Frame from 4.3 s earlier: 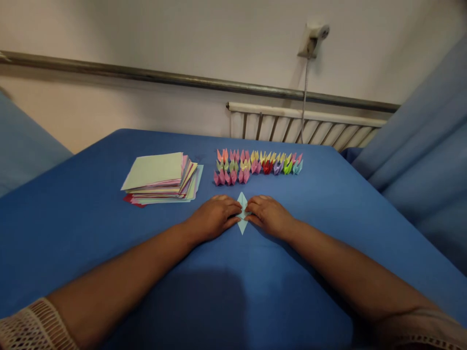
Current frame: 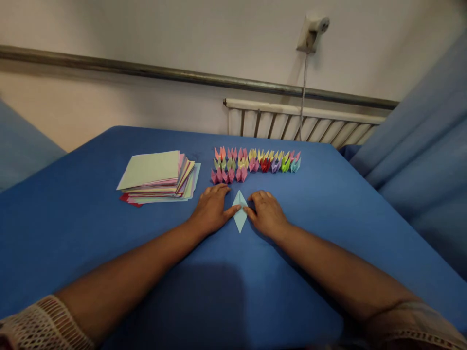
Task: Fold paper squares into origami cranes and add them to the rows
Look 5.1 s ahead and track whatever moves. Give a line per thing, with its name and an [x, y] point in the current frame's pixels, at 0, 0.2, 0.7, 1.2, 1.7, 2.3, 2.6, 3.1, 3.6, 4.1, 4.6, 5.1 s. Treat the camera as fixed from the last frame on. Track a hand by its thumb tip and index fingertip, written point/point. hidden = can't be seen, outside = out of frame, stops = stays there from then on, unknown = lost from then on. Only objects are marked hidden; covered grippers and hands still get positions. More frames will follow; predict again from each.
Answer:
light blue folded origami paper: [240, 211] [240, 211] [239, 201] [240, 206] [240, 193] [242, 201] [245, 203] [238, 197] [239, 198] [240, 201] [241, 203] [237, 196]
left hand: [240, 206]/[233, 191] [244, 209]/[237, 196] [239, 201]/[236, 203] [239, 210]/[244, 189] [234, 192]/[233, 191] [240, 196]/[241, 201] [246, 205]/[243, 205] [240, 196]/[237, 199] [238, 194]/[237, 201] [240, 196]/[236, 186] [240, 197]/[241, 199] [235, 190]/[236, 190]
right hand: [245, 206]/[249, 202] [247, 207]/[249, 197] [241, 204]/[244, 198] [249, 203]/[242, 200] [253, 190]/[256, 188] [248, 195]/[247, 202] [250, 194]/[248, 203] [250, 196]/[247, 204] [246, 199]/[247, 205] [249, 197]/[251, 204] [253, 193]/[251, 201] [244, 208]/[245, 200]

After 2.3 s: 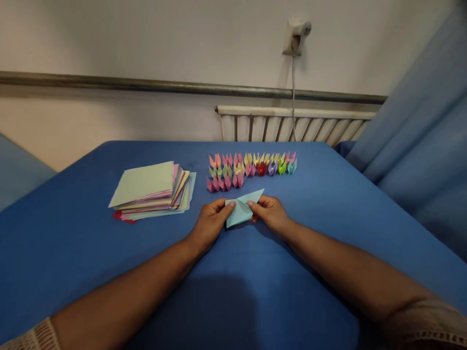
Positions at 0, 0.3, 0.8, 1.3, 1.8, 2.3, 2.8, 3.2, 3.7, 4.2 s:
left hand: [238, 204]/[239, 208] [245, 213]/[242, 213] [238, 204]/[236, 207] [236, 202]/[236, 210] [238, 204]/[234, 194] [238, 205]/[240, 207] [232, 198]/[233, 198] stops
right hand: [246, 202]/[246, 209] [248, 201]/[247, 210] [248, 203]/[246, 212] [244, 207]/[246, 212] [247, 204]/[250, 211] [251, 199]/[250, 208] [243, 216]/[244, 207] stops

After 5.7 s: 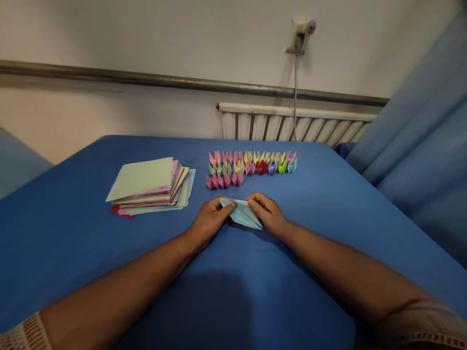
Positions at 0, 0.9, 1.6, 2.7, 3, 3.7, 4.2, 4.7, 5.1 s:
left hand: [239, 205]/[239, 209] [238, 203]/[237, 210] [232, 199]/[231, 208] [243, 208]/[237, 211] [242, 207]/[236, 208] [244, 210]/[237, 205] [247, 220]/[243, 211] [241, 211]/[237, 203] [240, 209]/[235, 201]
right hand: [247, 203]/[247, 208] [243, 210]/[248, 211] [243, 212]/[248, 214] [242, 209]/[249, 215] [244, 206]/[247, 219] [243, 209]/[246, 221] [246, 202]/[250, 207] [259, 188]/[251, 202] [253, 192]/[254, 206]

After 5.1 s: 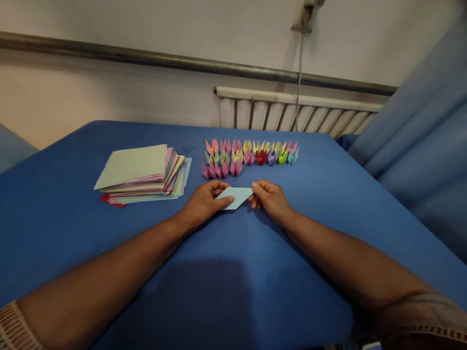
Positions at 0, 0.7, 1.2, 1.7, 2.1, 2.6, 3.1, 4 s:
right hand: [251, 182]/[251, 197] [249, 185]/[250, 198] [246, 193]/[249, 195] [249, 189]/[249, 196] [252, 187]/[250, 196] [247, 190]/[251, 195] stops

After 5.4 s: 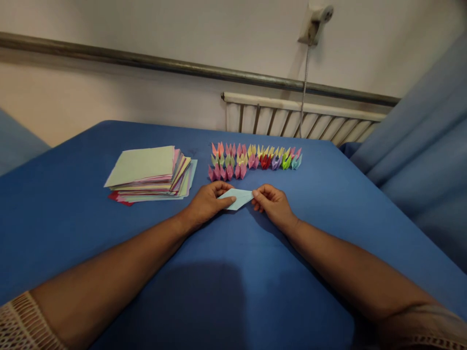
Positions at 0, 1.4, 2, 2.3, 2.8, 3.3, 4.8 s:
light blue folded origami paper: [238, 198] [245, 193] [243, 194] [243, 195] [242, 198] [241, 196] [242, 209]
left hand: [239, 199]/[235, 193] [233, 186]/[235, 190] [229, 185]/[231, 194] [228, 182]/[234, 190] [233, 187]/[234, 200] [230, 184]/[230, 193] [241, 202]/[240, 205]
right hand: [255, 189]/[256, 199] [253, 190]/[256, 196] [253, 191]/[256, 197] [252, 191]/[256, 198] [251, 194]/[253, 199] [251, 193]/[254, 198] [243, 204]/[245, 208]

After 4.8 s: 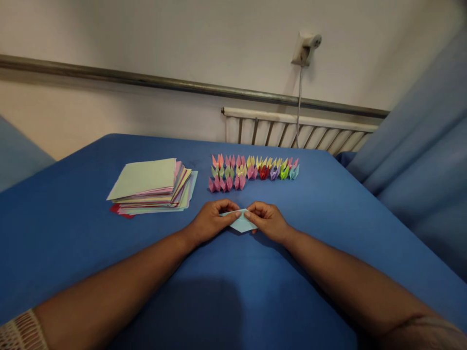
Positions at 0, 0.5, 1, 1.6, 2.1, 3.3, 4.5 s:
light blue folded origami paper: [242, 221] [242, 222] [243, 216] [245, 211] [242, 213] [244, 218] [243, 218]
left hand: [242, 213]/[241, 216] [240, 213]/[241, 218] [236, 208]/[238, 206] [234, 206]/[233, 201] [228, 207]/[230, 202] [241, 225]/[243, 225] [233, 221]/[240, 223]
right hand: [244, 215]/[245, 219] [243, 214]/[246, 220] [246, 209]/[248, 215] [251, 203]/[253, 210] [251, 209]/[251, 210] [249, 225]/[248, 223] [250, 226]/[242, 228]

